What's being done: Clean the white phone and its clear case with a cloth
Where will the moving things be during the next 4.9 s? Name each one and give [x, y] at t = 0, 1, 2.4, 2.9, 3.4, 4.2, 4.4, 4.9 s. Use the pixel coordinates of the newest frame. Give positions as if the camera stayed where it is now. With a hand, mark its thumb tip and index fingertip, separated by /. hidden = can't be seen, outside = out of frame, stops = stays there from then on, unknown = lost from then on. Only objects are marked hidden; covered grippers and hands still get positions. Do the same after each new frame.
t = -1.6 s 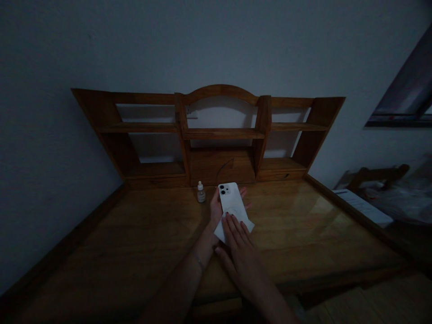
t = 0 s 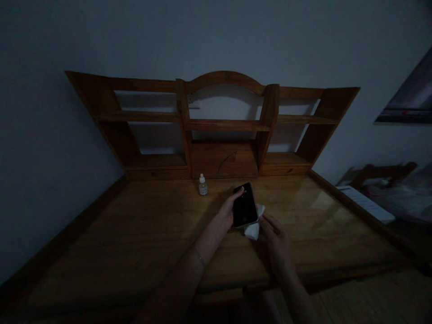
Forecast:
white cleaning cloth: [254, 227] [246, 208] [244, 208] [226, 217] [245, 228] [269, 221] stops
right hand: [260, 217]/[257, 212] [236, 232]/[248, 211] [226, 230]/[246, 210] [221, 244]/[231, 221] [255, 232]/[254, 224] [260, 178]/[253, 193] [260, 170]/[253, 184] [248, 187]/[236, 192]

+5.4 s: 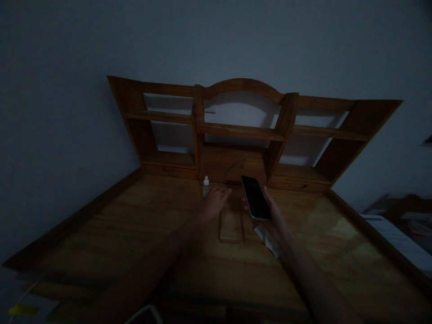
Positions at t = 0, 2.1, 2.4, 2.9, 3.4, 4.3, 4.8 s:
white smartphone: [256, 198] [258, 198] [256, 199] [260, 197] [262, 196] [270, 193] [253, 201]
clear phone case: [232, 222] [232, 222] [232, 222] [232, 222] [232, 222] [246, 202] [238, 205]
small clear bottle with white cap: [206, 187] [197, 178] [199, 183] stops
left hand: [223, 187]/[225, 191] [203, 182]/[197, 174] [203, 189]/[199, 177] [208, 188]/[203, 179] [250, 216]/[240, 198] [233, 185]/[237, 183] [223, 183]/[238, 188]
right hand: [263, 189]/[248, 192] [265, 188]/[252, 189] [263, 189]/[249, 192] [266, 188]/[253, 190] [269, 187]/[256, 187] [277, 186]/[264, 185] [254, 198]/[249, 196]

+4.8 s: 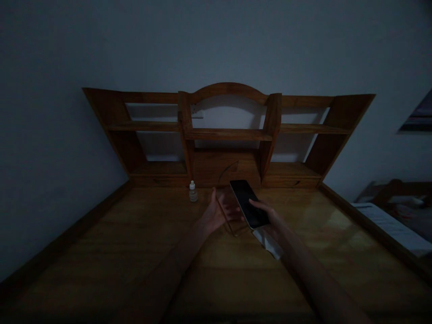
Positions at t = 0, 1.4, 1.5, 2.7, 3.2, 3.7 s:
white smartphone: [249, 203] [239, 213] stops
clear phone case: [233, 211] [234, 221] stops
left hand: [217, 189]/[233, 192] [224, 190]/[230, 189] [225, 191]/[229, 189] [221, 195]/[220, 194] [222, 193]/[226, 189] [229, 196]/[227, 190]
right hand: [249, 201]/[244, 199] [237, 210]/[234, 205] [237, 212]/[235, 204] [247, 202]/[246, 208] stops

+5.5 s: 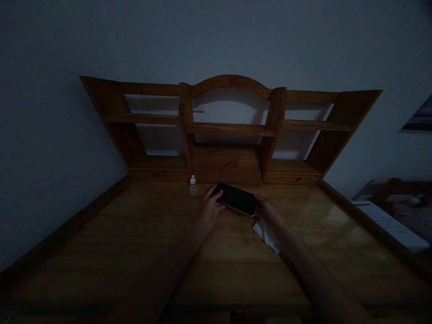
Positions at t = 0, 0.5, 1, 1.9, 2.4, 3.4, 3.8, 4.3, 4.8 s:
white smartphone: [237, 199] [236, 197] [240, 198] [232, 202] [229, 199] [229, 201] [239, 192] stops
clear phone case: [237, 202] [236, 199] [240, 200] [232, 204] [229, 201] [229, 202] [239, 194] stops
left hand: [223, 191]/[220, 184] [222, 191]/[220, 185] [230, 196]/[228, 189] [225, 191]/[224, 191] [228, 191]/[224, 185] [234, 196]/[227, 186] [238, 197]/[239, 198] [239, 201]/[237, 201] [240, 205]/[238, 198]
right hand: [253, 193]/[247, 198] [255, 192]/[250, 193] [259, 190]/[253, 193] [243, 217]/[233, 204] [238, 212]/[232, 209] [237, 208]/[231, 212] [244, 198]/[239, 200] [244, 198]/[240, 200] [246, 194]/[244, 196]

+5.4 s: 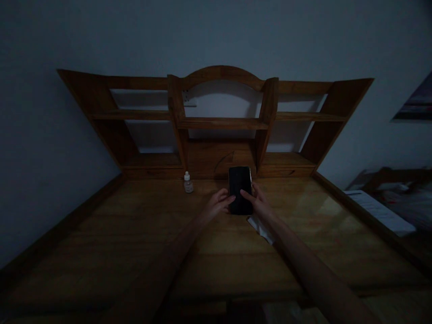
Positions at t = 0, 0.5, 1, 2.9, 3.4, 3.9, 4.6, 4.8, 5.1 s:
white smartphone: [240, 190] [230, 194] [225, 195] [175, 219] stops
white cleaning cloth: [261, 228] [261, 228] [255, 220] [184, 235] stops
clear phone case: [240, 191] [232, 195] [229, 195] [184, 218] [183, 220] stops
left hand: [236, 196]/[234, 196] [229, 190]/[230, 185] [225, 189]/[225, 184] [183, 209]/[185, 210] [180, 203]/[180, 201] [178, 168]/[178, 167] [191, 176]/[188, 174] [191, 177]/[189, 175] [189, 175]/[183, 167]
right hand: [241, 190]/[245, 182] [247, 186]/[245, 185] [258, 220]/[261, 222] [246, 189]/[242, 190] [261, 186]/[257, 188] stops

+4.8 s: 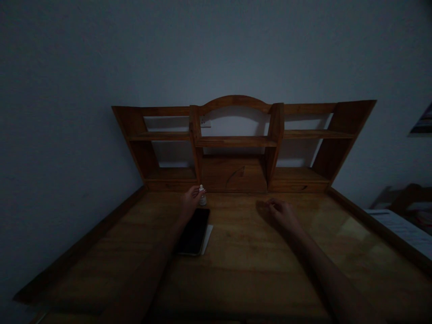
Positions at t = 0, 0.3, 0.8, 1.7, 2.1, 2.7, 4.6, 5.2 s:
white smartphone: [194, 231] [194, 231] [194, 231] [194, 231] [194, 231] [194, 231] [205, 233] [256, 215]
clear phone case: [194, 233] [194, 233] hidden hidden hidden hidden [207, 235] [255, 221]
left hand: [205, 191]/[202, 188] [203, 189]/[197, 181] [229, 214]/[226, 221] [224, 209]/[221, 212] [227, 210]/[222, 216] [223, 209]/[222, 211] [220, 221]/[217, 214] [265, 220]/[258, 208]
right hand: [269, 205]/[266, 206] [270, 204]/[267, 204] [274, 197]/[279, 212] [270, 201]/[279, 217] [268, 204]/[271, 213] [266, 211]/[272, 215] [267, 203]/[271, 211] [260, 200]/[253, 203]

